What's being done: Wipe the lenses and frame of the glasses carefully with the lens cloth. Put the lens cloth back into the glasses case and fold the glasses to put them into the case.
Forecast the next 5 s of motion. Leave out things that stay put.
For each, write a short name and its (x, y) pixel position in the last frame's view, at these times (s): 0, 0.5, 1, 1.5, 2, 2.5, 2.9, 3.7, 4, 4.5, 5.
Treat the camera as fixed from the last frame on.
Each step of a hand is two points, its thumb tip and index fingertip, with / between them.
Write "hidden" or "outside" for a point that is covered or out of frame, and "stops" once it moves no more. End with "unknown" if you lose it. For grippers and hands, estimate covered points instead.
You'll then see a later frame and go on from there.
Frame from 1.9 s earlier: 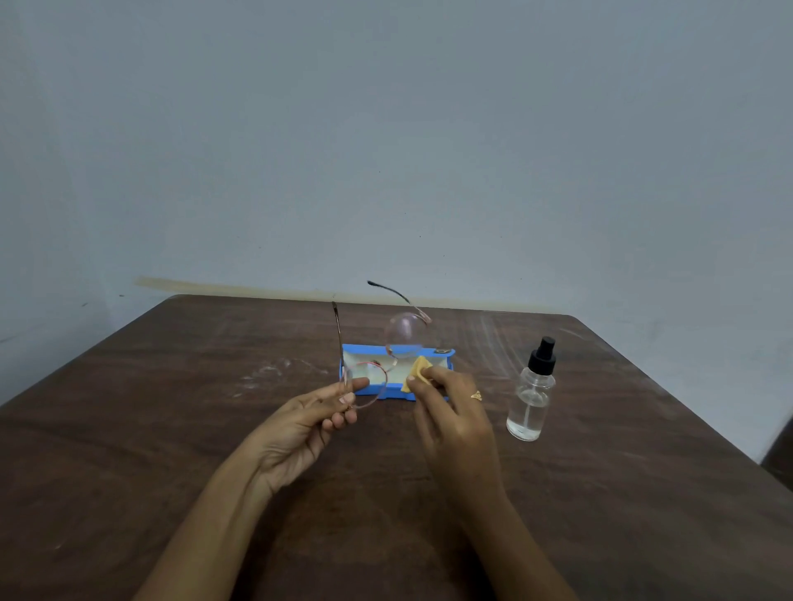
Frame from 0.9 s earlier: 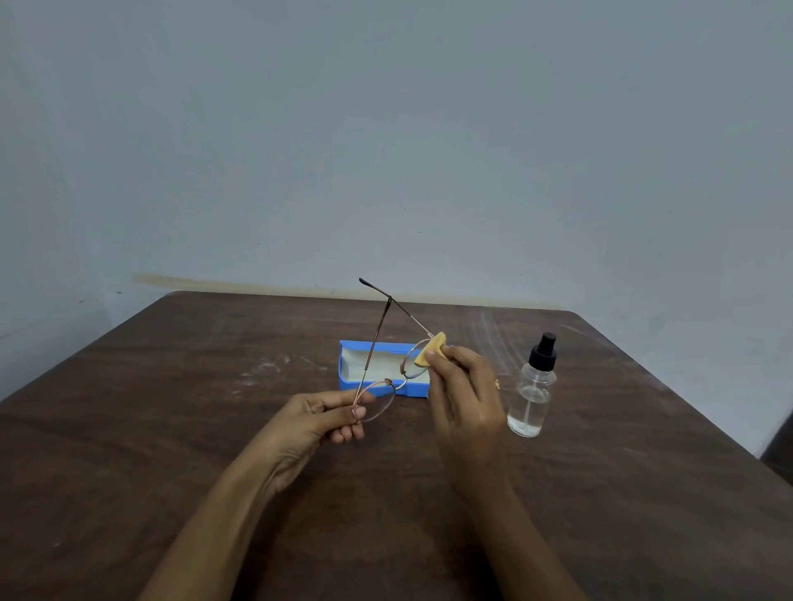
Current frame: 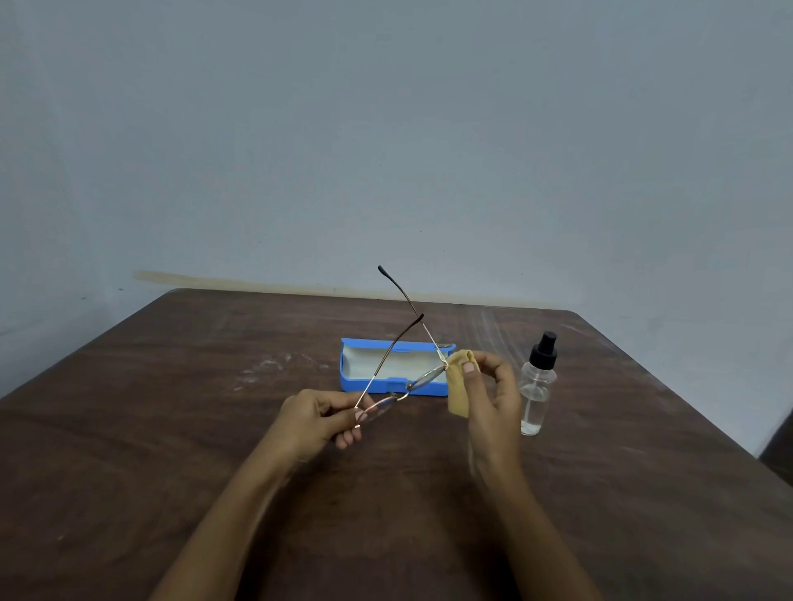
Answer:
round wire-frame glasses: (401, 388) (403, 396) (397, 398) (396, 400) (397, 400) (407, 420) stops
yellow lens cloth: (460, 382) (458, 391) (459, 405) (456, 415) (477, 415) (488, 442) (496, 451) (534, 470) stops
left hand: (360, 414)/(378, 404) (356, 402)/(372, 396) (348, 392)/(361, 384) (345, 382)/(355, 366) (348, 386)/(349, 370) (359, 400)/(363, 381) (359, 404)/(367, 392) (356, 403)/(361, 389) (358, 403)/(367, 390) (359, 404)/(371, 394) (355, 403)/(366, 380)
right hand: (464, 363)/(465, 357) (457, 366)/(457, 360) (449, 382)/(454, 372) (450, 389)/(455, 384) (490, 391)/(484, 383) (491, 428)/(505, 411) (516, 435)/(519, 409) (463, 394)/(467, 372) (467, 408)/(466, 377) (466, 414)/(450, 378) (466, 416)/(444, 403)

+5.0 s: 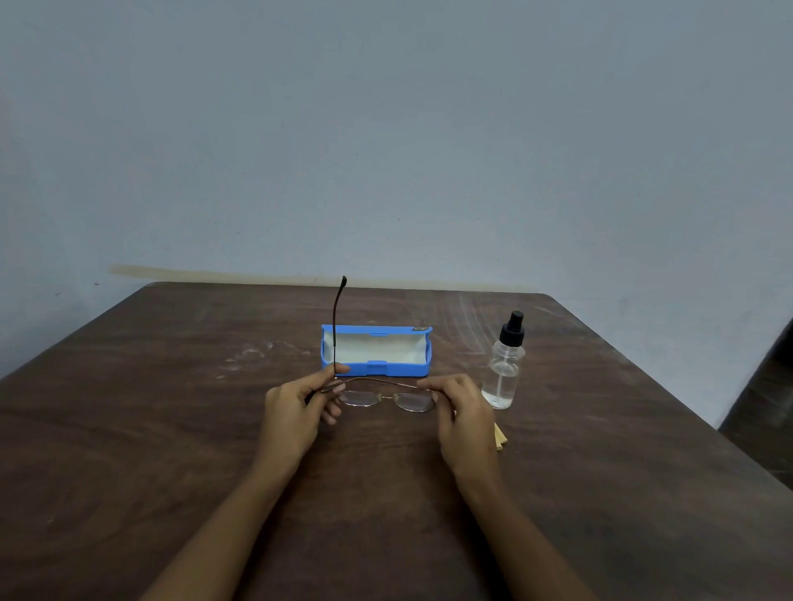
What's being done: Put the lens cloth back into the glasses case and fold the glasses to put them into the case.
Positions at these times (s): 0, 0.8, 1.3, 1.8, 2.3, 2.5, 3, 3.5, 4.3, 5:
round wire-frame glasses: (387, 398) (388, 398) (383, 401) (382, 397) (376, 392) (372, 391) (379, 391) (378, 396) (379, 408) (378, 409)
left hand: (335, 384)/(345, 362) (334, 383)/(342, 370) (298, 398)/(353, 371) (331, 386)/(342, 381) (327, 377)/(333, 376) (317, 378)/(326, 376) (317, 368)/(334, 384) (337, 399)/(336, 399) (337, 414)/(333, 415) (338, 416)/(332, 413)
right hand: (440, 392)/(420, 381) (446, 393)/(431, 387) (438, 394)/(424, 388) (441, 399)/(430, 355) (426, 398)/(421, 368) (417, 394)/(416, 370) (430, 394)/(429, 379) (425, 402)/(420, 395) (432, 412)/(423, 404) (431, 414)/(422, 404)

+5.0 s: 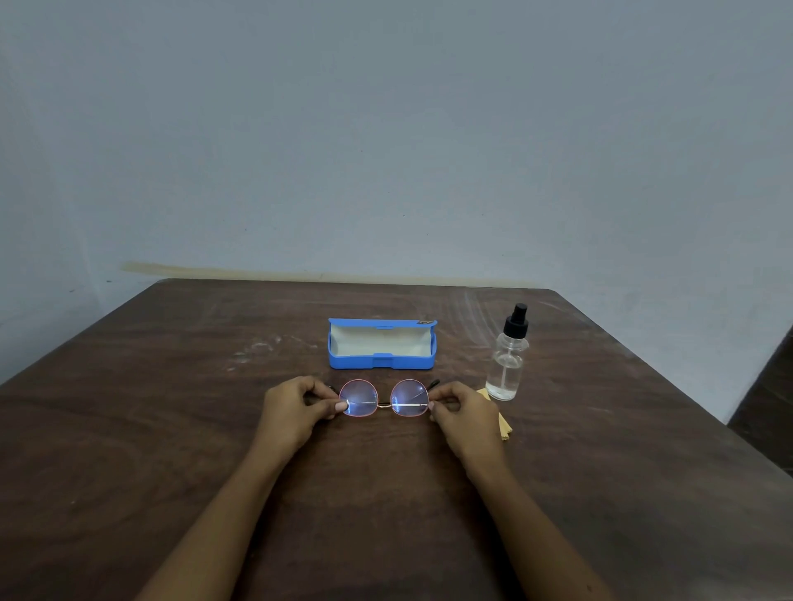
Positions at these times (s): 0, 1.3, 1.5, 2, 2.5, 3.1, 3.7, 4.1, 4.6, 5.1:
yellow lens cloth: (502, 423) (494, 417) (497, 414) (484, 400) (495, 411) (468, 366) (400, 354) (384, 347) (383, 341) (383, 340)
left hand: (345, 405)/(339, 402) (497, 407)/(486, 392) (507, 420)/(484, 403) (500, 421)/(485, 428) (492, 377)/(480, 385) (426, 322)/(432, 330) (350, 340)/(354, 345) (336, 335)/(322, 331) (337, 323)/(317, 309) (334, 325)/(321, 307)
right hand: (436, 404)/(427, 394) (515, 384)/(500, 376) (511, 396)/(499, 391) (503, 407)/(494, 397) (497, 404)/(497, 386) (500, 387)/(493, 379) (446, 352)/(451, 335) (431, 345)/(443, 334) (431, 331)/(440, 324) (431, 331)/(435, 326)

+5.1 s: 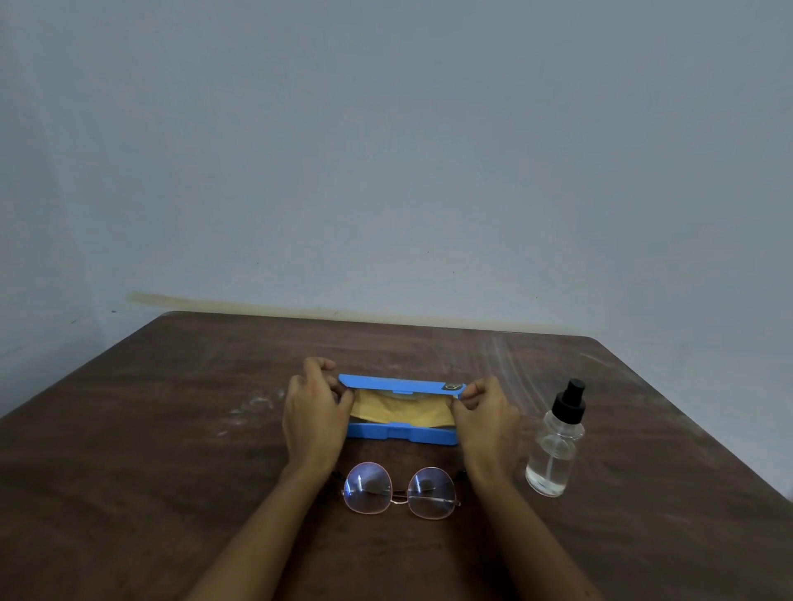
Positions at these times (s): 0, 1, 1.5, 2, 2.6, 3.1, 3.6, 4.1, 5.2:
left hand: (345, 385)/(331, 364) (352, 389)/(343, 372) (364, 404)/(338, 375) (363, 405)/(351, 379) (363, 394)/(341, 376) (358, 403)/(333, 378) (323, 405)/(323, 397) (338, 456)/(336, 447) (342, 475)/(338, 463)
right hand: (459, 398)/(464, 393) (458, 395)/(468, 374) (462, 388)/(458, 371) (451, 371)/(454, 372) (449, 390)/(452, 370) (456, 400)/(467, 371) (471, 398)/(470, 378) (462, 447)/(462, 432) (453, 479)/(459, 434)

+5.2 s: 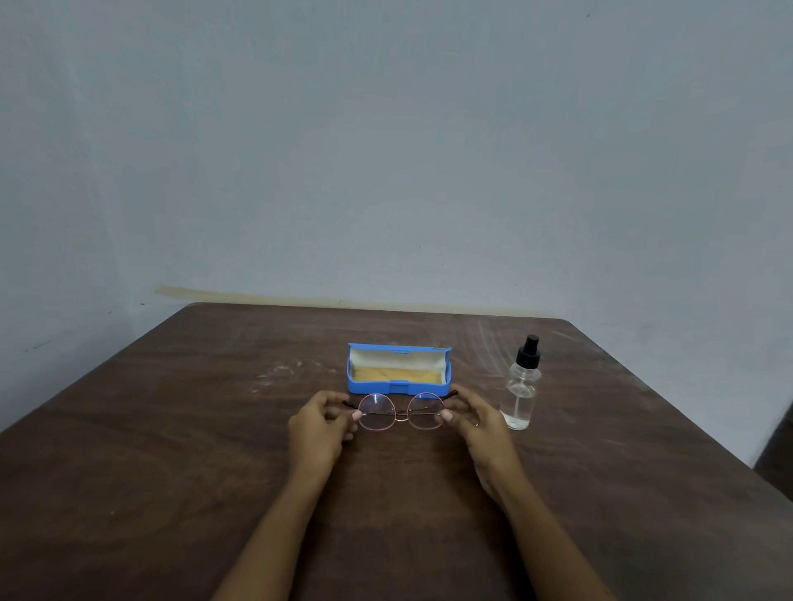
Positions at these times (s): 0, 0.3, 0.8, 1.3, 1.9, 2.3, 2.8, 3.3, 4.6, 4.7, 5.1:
round wire-frame glasses: (401, 413) (401, 396) (395, 375) (398, 372) (396, 365) (396, 365) stops
left hand: (355, 412)/(352, 402) (356, 393)/(345, 389) (358, 372)/(357, 369) (363, 371)/(359, 365) (362, 360)/(353, 349) (364, 358)/(357, 348) (364, 360)/(361, 352) (364, 362)/(360, 356) (346, 356)/(338, 347) (347, 348)/(337, 333) (353, 340)/(361, 327)
right hand: (440, 413)/(445, 381) (442, 394)/(444, 390) (437, 379)/(433, 373) (440, 373)/(438, 367) (441, 368)/(435, 360) (444, 370)/(434, 361) (437, 371)/(428, 370) (436, 372)/(427, 371) (447, 365)/(440, 350) (447, 355)/(450, 339) (443, 346)/(442, 332)

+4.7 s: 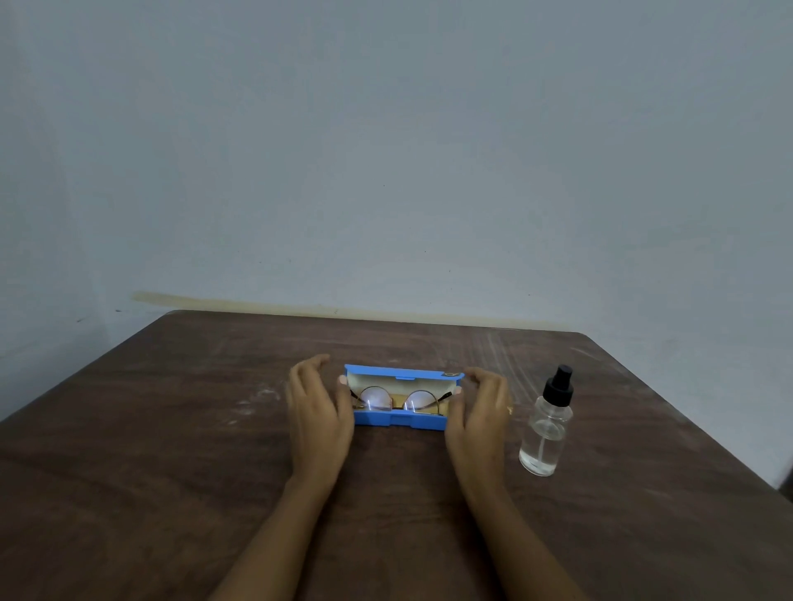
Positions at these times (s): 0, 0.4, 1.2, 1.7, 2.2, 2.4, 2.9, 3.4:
blue glasses case: (403, 398) (403, 396) (401, 402) (401, 403) (401, 403) (400, 402) (401, 405) (409, 433)
left hand: (342, 374)/(330, 355) (348, 364)/(358, 347) (357, 390)/(360, 365) (357, 391)/(361, 365) (358, 394)/(359, 365) (358, 396)/(361, 367) (356, 403)/(341, 383) (357, 432)/(340, 410)
right hand: (459, 384)/(462, 364) (454, 373)/(453, 354) (443, 399)/(442, 368) (443, 405)/(434, 376) (442, 406)/(433, 376) (443, 407)/(434, 376) (445, 418)/(462, 381) (459, 448)/(479, 406)

